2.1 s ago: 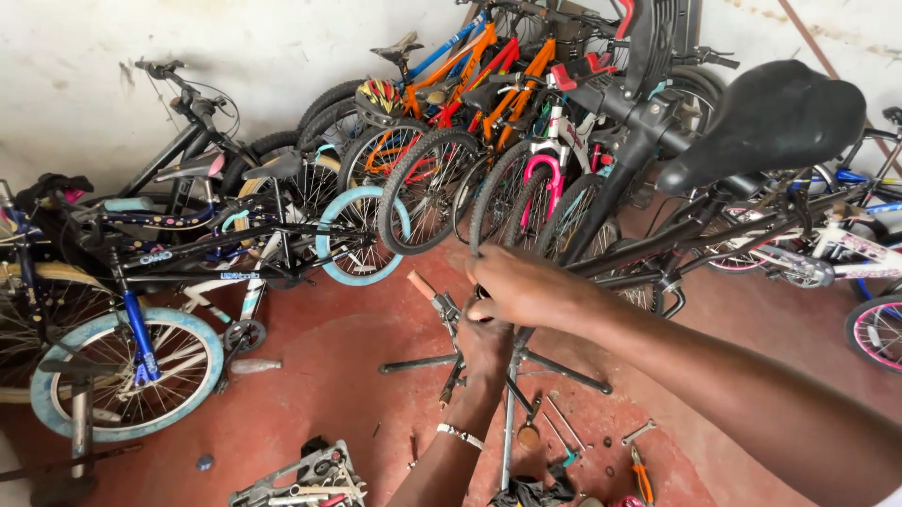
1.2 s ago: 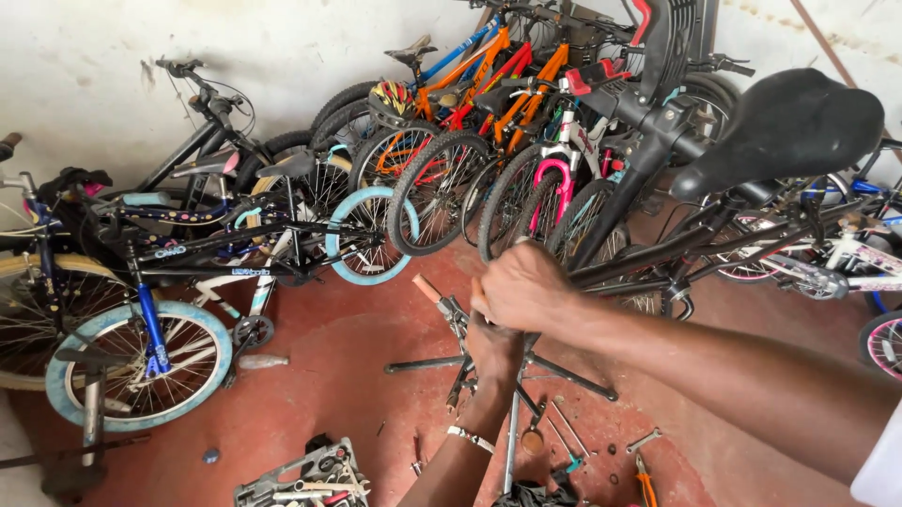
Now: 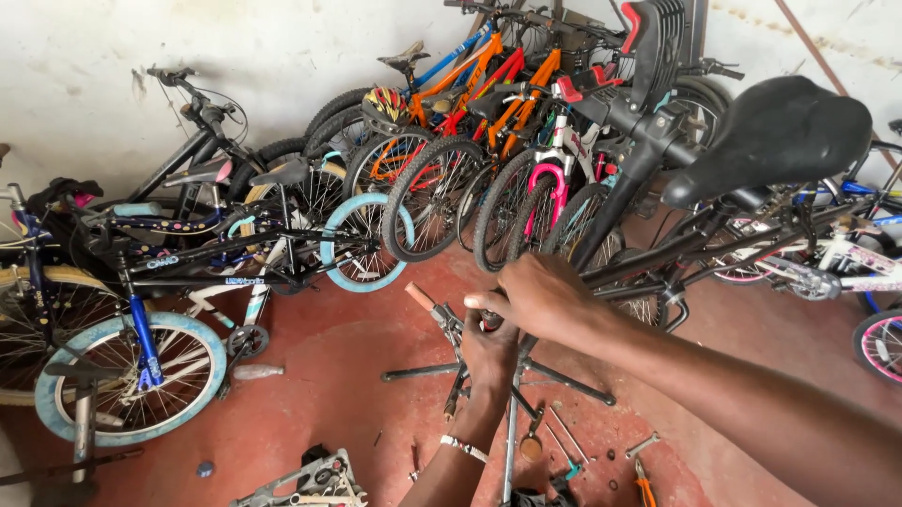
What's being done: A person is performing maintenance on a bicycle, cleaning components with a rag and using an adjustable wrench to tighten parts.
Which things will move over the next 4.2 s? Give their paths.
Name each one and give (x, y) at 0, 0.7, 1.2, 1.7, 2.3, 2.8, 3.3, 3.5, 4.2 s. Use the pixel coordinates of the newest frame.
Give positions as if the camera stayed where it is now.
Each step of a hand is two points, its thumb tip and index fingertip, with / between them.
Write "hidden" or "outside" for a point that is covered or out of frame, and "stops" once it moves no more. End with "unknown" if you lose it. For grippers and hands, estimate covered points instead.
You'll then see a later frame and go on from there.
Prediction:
left hand: (517, 306)/(498, 311) (522, 319)/(500, 321) (524, 314)/(503, 319) (527, 311)/(502, 316) (522, 312)/(502, 318) (520, 316)/(498, 318) (523, 320)/(502, 318) (528, 320)/(501, 323) (531, 317)/(503, 319)
right hand: (475, 297)/(511, 306) (476, 313)/(506, 306) (472, 303)/(507, 313) (484, 309)/(504, 300) (484, 321)/(504, 298) (481, 321)/(503, 302) (499, 333)/(503, 306) (485, 332)/(521, 318) (467, 317)/(518, 317)

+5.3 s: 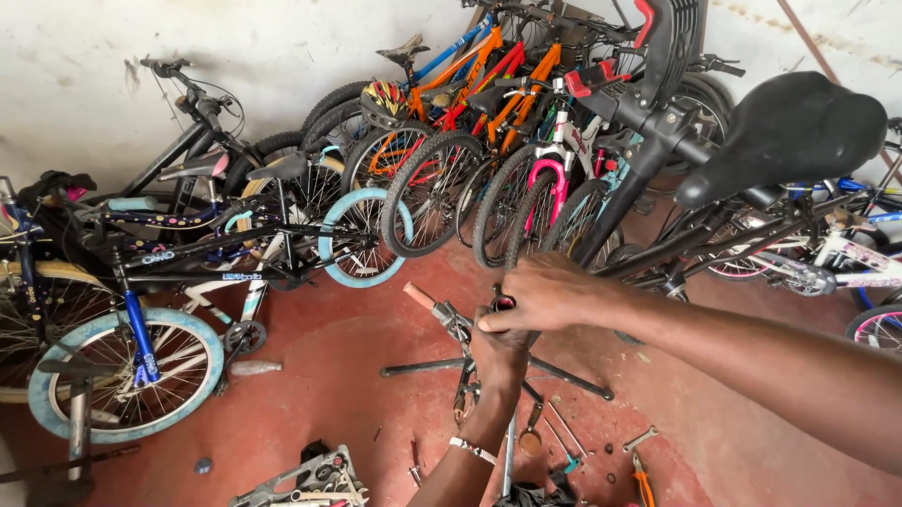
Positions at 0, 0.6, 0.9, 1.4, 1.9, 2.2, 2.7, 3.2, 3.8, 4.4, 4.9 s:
threaded headset ring nut: (503, 304) (503, 310) (500, 307) (497, 311) (500, 310) (502, 309) (500, 309) (497, 309) (503, 313) (500, 311) (509, 339)
black bicycle frame with saddle: (684, 252) (683, 253) (680, 247) (682, 246) (679, 254) (683, 253) (679, 248) (672, 245) (681, 248) (677, 251) (658, 256)
right hand: (486, 322)/(522, 314) (502, 334)/(493, 303) (476, 324)/(533, 319) (479, 309)/(522, 314) (479, 314)/(519, 311) (486, 332)/(495, 296) (473, 303)/(522, 316) (482, 324)/(504, 301) (487, 330)/(500, 300) (476, 291)/(528, 318) (580, 288)/(556, 338)

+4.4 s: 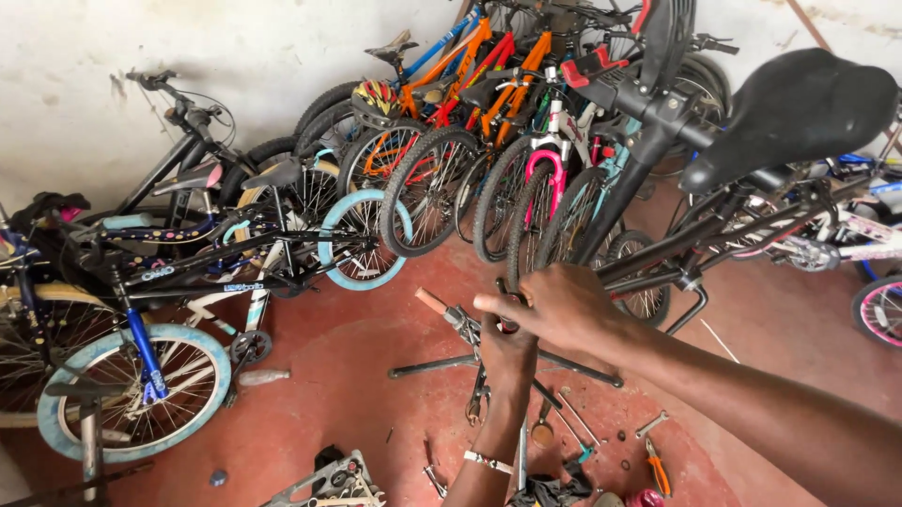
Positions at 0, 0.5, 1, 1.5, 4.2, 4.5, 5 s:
black rag: (552, 489) (552, 489) (552, 489) (552, 489) (802, 473) (739, 437) (601, 397)
threaded headset ring nut: (510, 311) (541, 339) stops
black bicycle frame with saddle: (691, 242) (664, 249) (673, 259) (693, 253) stops
left hand: (539, 315)/(516, 316) (553, 327)/(516, 321) (581, 346)/(539, 346) (614, 390)/(573, 396) (713, 464)/(720, 433) (703, 443)/(662, 410) (565, 373)/(561, 371)
right hand: (486, 294)/(541, 319) (592, 285)/(569, 336) (703, 367)/(652, 373) (760, 495)/(731, 495) (749, 437)/(734, 434) (727, 358)/(707, 391) (636, 361)/(655, 372)

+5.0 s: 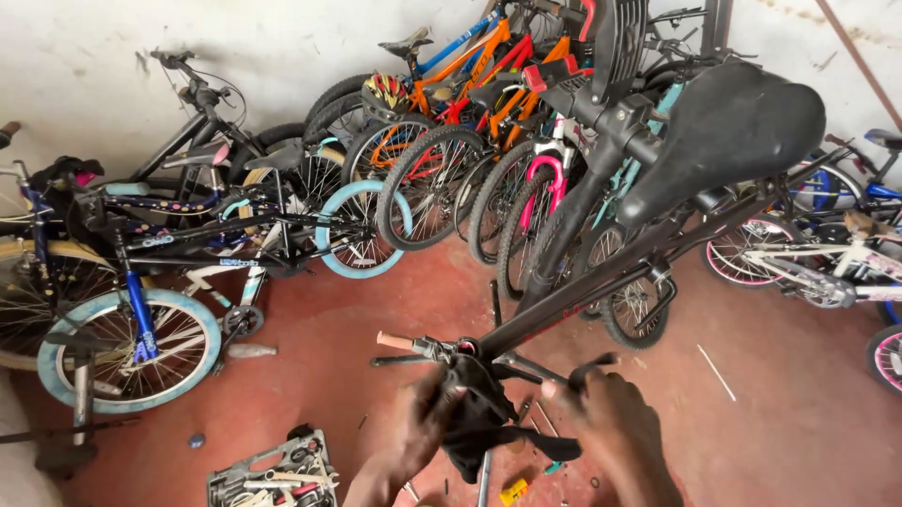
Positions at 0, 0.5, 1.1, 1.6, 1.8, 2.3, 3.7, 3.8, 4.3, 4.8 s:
black rag: (482, 417) (468, 439) (436, 411) (421, 389) (451, 386) (453, 378) (441, 392) (443, 395) (451, 397) (440, 402)
left hand: (461, 385)/(468, 383) (468, 429)/(482, 405) (407, 400)/(394, 402) (499, 332)/(470, 344) (489, 326)/(486, 346) (502, 330)/(469, 341) (496, 336)/(444, 402) (497, 351)/(458, 394) (476, 373)/(466, 366) (444, 376)/(446, 363)
right hand: (546, 383)/(572, 398) (516, 397)/(487, 399) (485, 357)/(470, 371) (559, 284)/(573, 300) (560, 283)/(550, 318) (496, 378)/(486, 383) (452, 384)/(447, 363) (461, 378)/(461, 373) (458, 368)/(459, 363) (462, 384)/(463, 380)

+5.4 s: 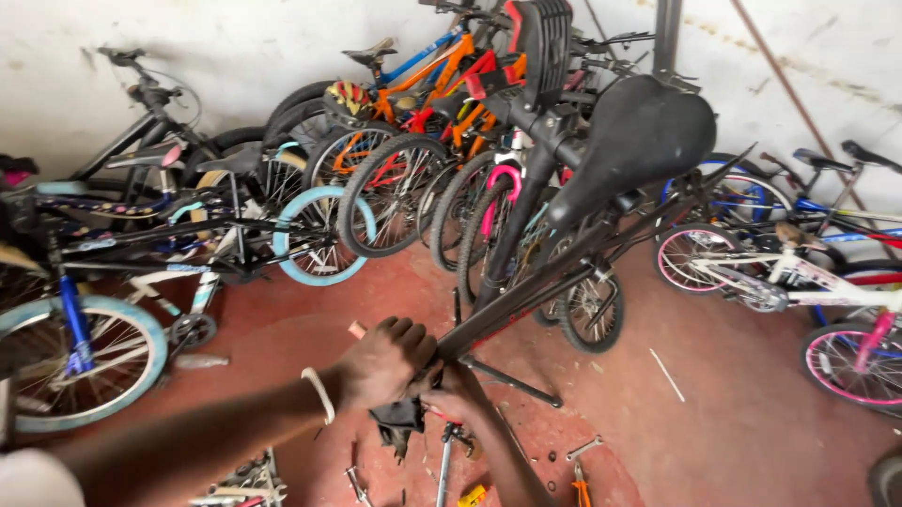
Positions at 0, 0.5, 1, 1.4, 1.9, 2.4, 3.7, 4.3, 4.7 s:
black rag: (400, 413) (396, 358) (384, 424) (407, 473) (413, 432) (401, 396) (401, 388) (440, 383) (448, 388)
left hand: (441, 366)/(421, 357) (388, 317)/(404, 354) (369, 383)/(377, 400) (410, 393)/(421, 410) (358, 386)/(349, 403) (385, 354)/(393, 360) (425, 367)/(425, 378) (406, 364)/(403, 336) (414, 359)/(417, 353)
right hand: (429, 394)/(437, 396) (415, 378)/(427, 382) (408, 388)/(428, 360) (415, 428)/(418, 417) (452, 436)/(446, 430) (421, 363)/(427, 353) (436, 385)/(441, 360) (467, 358)/(471, 342) (488, 345)/(486, 337)

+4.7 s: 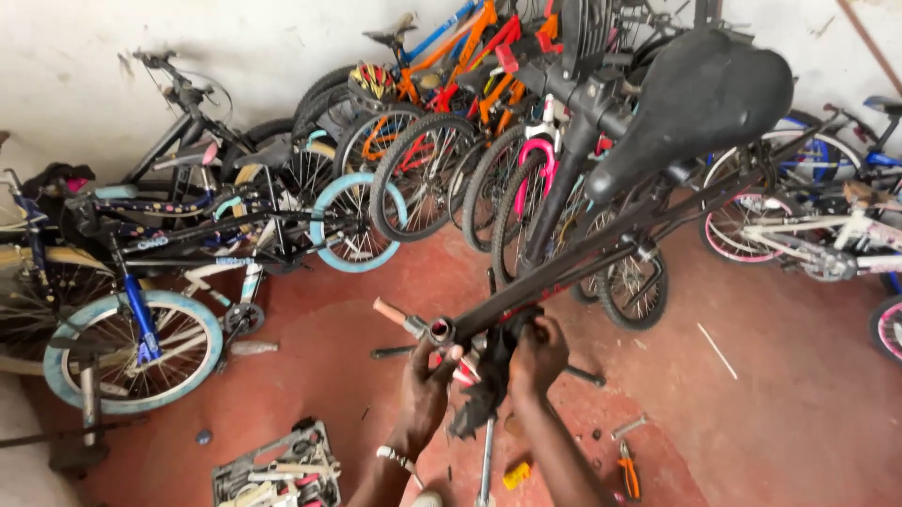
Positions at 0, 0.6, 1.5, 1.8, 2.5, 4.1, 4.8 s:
black rag: (492, 373) (475, 344) (483, 365) (485, 371) (449, 358) outside (526, 480)
black bicycle frame with saddle: (613, 244) (616, 239) (630, 226) (631, 230) (617, 241) hidden hidden
left hand: (459, 347)/(461, 341) (440, 368)/(440, 334) (405, 324)/(422, 339) (400, 318)/(423, 327) (413, 326)/(434, 335) (560, 491)/(547, 496) (598, 458)/(592, 456)
right hand: (531, 329)/(528, 322) (499, 326)/(491, 319) (437, 336)/(465, 319) (443, 340)/(463, 320) (450, 303)/(453, 316) unknown

